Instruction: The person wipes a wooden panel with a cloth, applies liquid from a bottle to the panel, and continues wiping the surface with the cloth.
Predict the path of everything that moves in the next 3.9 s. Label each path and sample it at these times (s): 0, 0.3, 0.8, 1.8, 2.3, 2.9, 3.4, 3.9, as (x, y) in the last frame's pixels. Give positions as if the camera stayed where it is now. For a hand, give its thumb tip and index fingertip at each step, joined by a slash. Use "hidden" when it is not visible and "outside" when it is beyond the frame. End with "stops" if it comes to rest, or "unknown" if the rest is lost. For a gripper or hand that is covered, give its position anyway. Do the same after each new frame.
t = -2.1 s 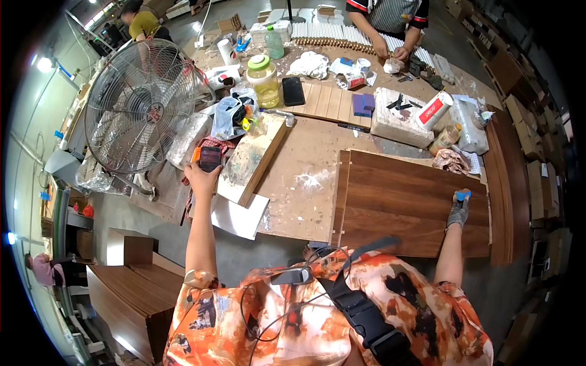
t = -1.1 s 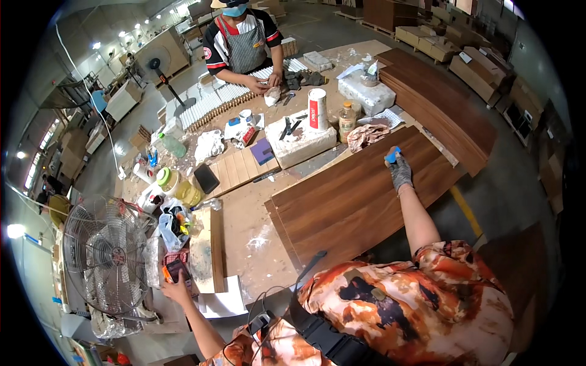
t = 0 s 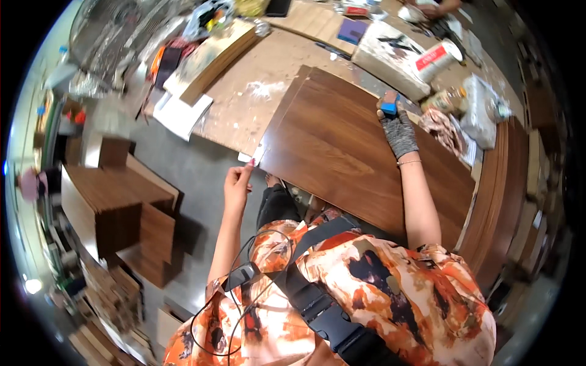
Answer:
blue sanding block: (389, 104) (308, 106) (268, 156) (297, 106) (321, 70) (330, 57) (303, 147) (299, 157)
stained pinkish cloth: (442, 130) (442, 130) (442, 130) (442, 130) (442, 130) (442, 130) (442, 130) (428, 120)
left hand: (250, 164)/(250, 174) (285, 175)/(288, 184) (289, 173)/(293, 181) (290, 179)/(294, 185) (293, 181)/(295, 188) (293, 185)/(295, 197) (303, 174)/(299, 154) (298, 174)/(295, 160)
right hand: (400, 105)/(388, 96) (316, 102)/(305, 99) (271, 164)/(264, 148) (299, 114)/(296, 100) (322, 76)/(320, 65) (327, 64)/(330, 52) (312, 160)/(308, 139) (427, 118)/(441, 121)

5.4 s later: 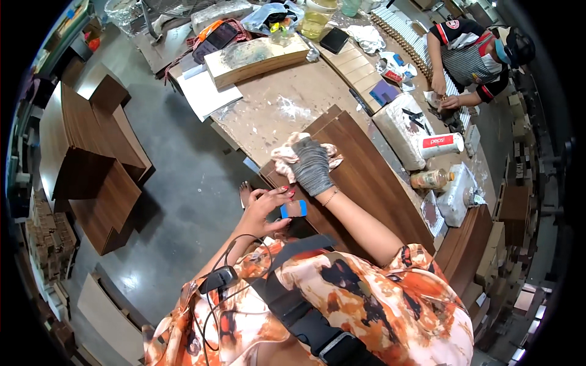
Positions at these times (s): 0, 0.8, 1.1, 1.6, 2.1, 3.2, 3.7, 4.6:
blue sanding block: (294, 210) (293, 210) (293, 210) (293, 210) (284, 213) (236, 133) (259, 124) (301, 140)
stained pinkish cloth: (298, 156) (307, 150) (343, 118) (344, 123) (297, 158) (388, 232) (302, 196) (301, 194)
left hand: (286, 220)/(289, 201) (286, 221)/(289, 201) (286, 222)/(289, 201) (287, 220)/(289, 201) (278, 221)/(283, 203) (241, 148)/(242, 140) (253, 136)/(258, 129) (292, 152)/(298, 146)
right hand: (289, 155)/(292, 145) (295, 151)/(303, 136) (334, 114)/(340, 109) (339, 114)/(346, 112) (274, 173)/(287, 151) (380, 229)/(383, 224) (281, 204)/(292, 192) (300, 195)/(313, 185)

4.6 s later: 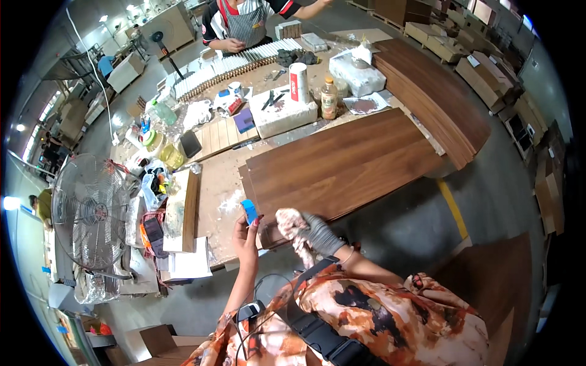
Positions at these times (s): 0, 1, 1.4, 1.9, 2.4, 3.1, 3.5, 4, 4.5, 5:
blue sanding block: (249, 211) (263, 176) (274, 174) (279, 177) (279, 180) (277, 184) (277, 184) (278, 184) (277, 186) (282, 180)
stained pinkish cloth: (293, 227) (383, 157) (298, 208) (344, 192) (385, 162) (384, 146) (375, 137) (371, 112) (321, 84) (341, 90)
left hand: (255, 222)/(254, 215) (265, 187)/(264, 183) (277, 184)/(274, 181) (281, 186)/(275, 181) (282, 188)/(274, 181) (280, 193)/(272, 185) (279, 192)/(272, 187) (281, 192)/(273, 186) (282, 194)/(270, 187) (285, 190)/(273, 182)
right hand: (296, 228)/(293, 213) (369, 167)/(371, 150) (298, 226)/(295, 207) (343, 204)/(338, 191) (380, 154)/(385, 141) (381, 146)/(383, 130) (372, 145)/(371, 127) (364, 108)/(370, 100) (320, 87)/(322, 79) (331, 87)/(337, 73)

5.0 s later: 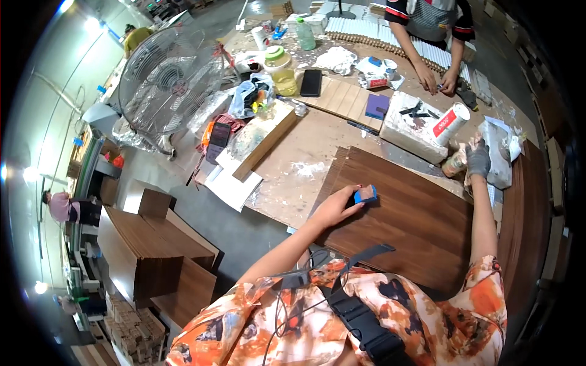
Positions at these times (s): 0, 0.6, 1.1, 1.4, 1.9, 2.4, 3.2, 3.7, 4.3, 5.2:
blue sanding block: (365, 194) (366, 195) (361, 192) (362, 192) (314, 161) (270, 192) (319, 212) (319, 214) (320, 217) (305, 207)
stained pinkish cloth: (471, 156) (499, 214) (509, 188) (482, 159) (476, 145) (371, 212) (343, 226) (402, 250) (450, 226) (416, 230)
orange-capped plastic bottle: (457, 162) (507, 184) (480, 181) (466, 171) (459, 163) stops
left hand: (361, 206)/(357, 187) (361, 206)/(358, 186) (357, 203)/(355, 186) (358, 203)/(355, 187) (312, 175)/(317, 170) (269, 200)/(276, 195) (313, 223)/(320, 216) (313, 223)/(318, 215) (315, 227)/(320, 219) (302, 215)/(309, 213)
right hand: (465, 145)/(479, 138) (502, 203)/(507, 199) (511, 178)/(513, 173) (478, 158)/(490, 151) (473, 145)/(485, 137) (383, 216)/(371, 199) (342, 237)/(353, 220) (406, 251)/(414, 246) (442, 214)/(442, 209) (402, 239)/(414, 222)

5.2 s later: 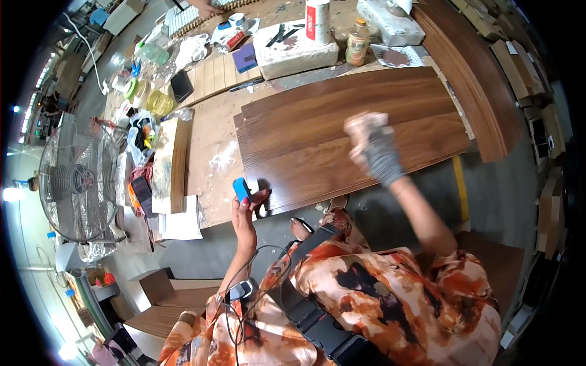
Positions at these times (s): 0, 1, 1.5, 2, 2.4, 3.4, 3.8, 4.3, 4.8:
blue sanding block: (242, 190) (322, 163) (289, 213) (285, 208) (340, 196) (367, 182) (410, 169) (437, 160) (473, 147)
stained pinkish cloth: (363, 133) (286, 172) (232, 230) (239, 236) (242, 226) (292, 156) (292, 154) (289, 155) (285, 155)
left hand: (244, 199)/(251, 192) (304, 200)/(300, 174) (228, 235)/(229, 228) (232, 239)/(233, 232) (231, 229)/(233, 222) (291, 161)/(292, 145) (288, 163)/(290, 148) (284, 162)/(287, 149) (281, 163)/(285, 149)
right hand: (357, 150)/(355, 126) (328, 163)/(328, 146) (282, 222)/(292, 202) (279, 215)/(289, 198) (327, 200)/(343, 187) (360, 186)/(376, 173) (399, 172)/(413, 161) (427, 163)/(438, 153) (468, 147)/(475, 144)

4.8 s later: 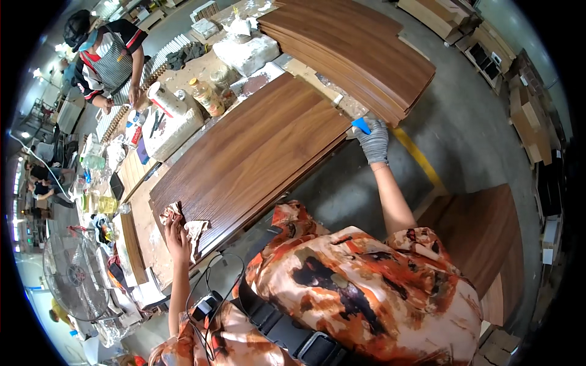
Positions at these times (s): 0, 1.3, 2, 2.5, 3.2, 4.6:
blue sanding block: (361, 125) (328, 99) (324, 105) (342, 90) (319, 86) (319, 99)
stained pinkish cloth: (182, 222) (204, 237) (325, 140) (357, 155) (240, 166) (242, 165)
left hand: (182, 229)/(180, 218) (228, 254)/(209, 237) (338, 163)/(335, 142) (365, 164)/(369, 149) (249, 172)/(233, 162) (251, 172)/(235, 161)
right hand: (354, 129)/(363, 121) (330, 98)/(337, 97) (328, 99)/(323, 99) (345, 84)/(338, 87) (322, 85)/(318, 83) (324, 103)/(318, 94)

